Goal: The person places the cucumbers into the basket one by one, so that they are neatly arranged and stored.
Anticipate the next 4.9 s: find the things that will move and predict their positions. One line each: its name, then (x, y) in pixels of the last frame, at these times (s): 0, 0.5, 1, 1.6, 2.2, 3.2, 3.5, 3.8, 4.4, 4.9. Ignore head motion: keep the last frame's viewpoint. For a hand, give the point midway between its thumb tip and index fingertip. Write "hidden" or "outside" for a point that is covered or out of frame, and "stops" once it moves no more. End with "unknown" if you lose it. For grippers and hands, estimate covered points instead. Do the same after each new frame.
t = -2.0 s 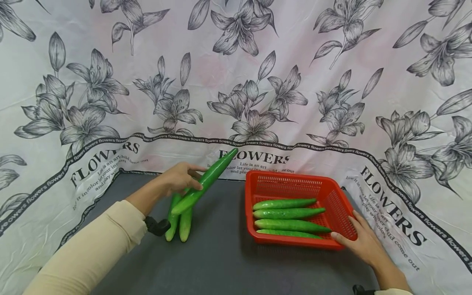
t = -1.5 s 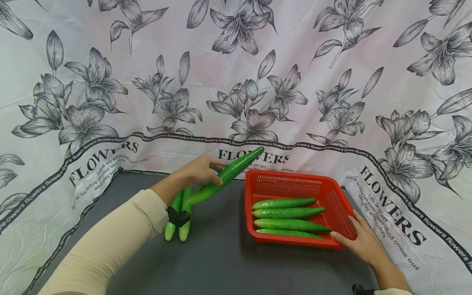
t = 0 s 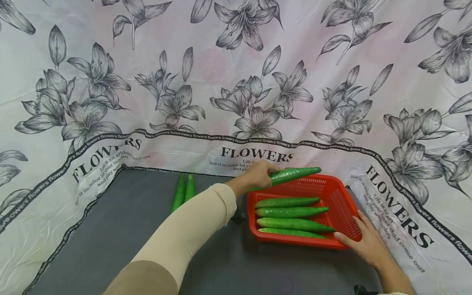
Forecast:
green cucumber: (282, 176) (292, 183) (294, 189) (290, 193) stops
left hand: (277, 178) (289, 182) (292, 188) (289, 190) (287, 185) (287, 178) (281, 176) (271, 172) (249, 171) (222, 172)

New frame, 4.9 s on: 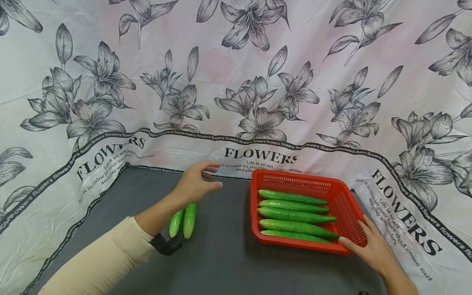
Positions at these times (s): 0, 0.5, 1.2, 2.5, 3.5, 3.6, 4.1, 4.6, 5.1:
green cucumber: (177, 214) (177, 214) (177, 214) (177, 208) (171, 203) (172, 201) (183, 197) (206, 193) (230, 189)
left hand: (226, 174) (204, 179) (188, 187) (184, 198) (181, 193) (181, 192) (194, 186) (210, 182) (228, 180)

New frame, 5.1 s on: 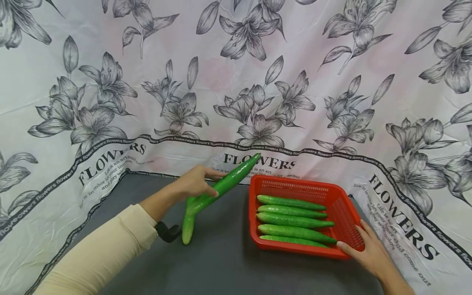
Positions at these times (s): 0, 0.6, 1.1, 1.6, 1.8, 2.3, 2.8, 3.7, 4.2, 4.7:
green cucumber: (223, 184) (252, 183) (280, 191) (294, 202) (299, 204) (303, 216) (302, 226) (300, 232) stops
left hand: (226, 184) (251, 186) (276, 193) (290, 203) (293, 206) (297, 215) (298, 224) (297, 228) (299, 218) (292, 208)

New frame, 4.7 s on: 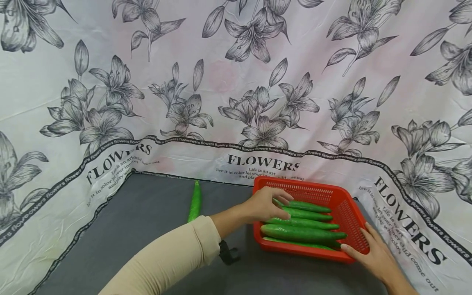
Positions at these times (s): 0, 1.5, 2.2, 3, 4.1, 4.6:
green cucumber: (194, 210) (194, 210) (194, 210) (192, 212) (193, 208) (202, 201)
left hand: (295, 209) (225, 191) (207, 193) (200, 201) (200, 205) (210, 196)

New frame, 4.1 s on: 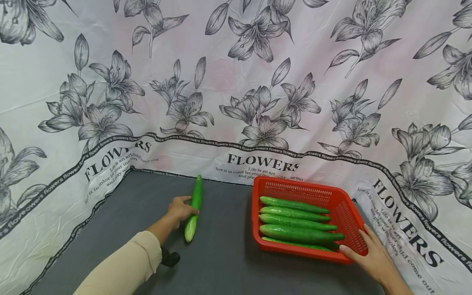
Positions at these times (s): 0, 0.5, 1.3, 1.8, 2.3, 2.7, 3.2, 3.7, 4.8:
green cucumber: (195, 208) (205, 201) (234, 185) (258, 183) (284, 189) (293, 194) (298, 202) (303, 212) (300, 221)
left hand: (199, 204) (209, 195) (237, 184) (255, 186) (274, 192) (285, 196) (290, 204) (299, 210) (297, 217)

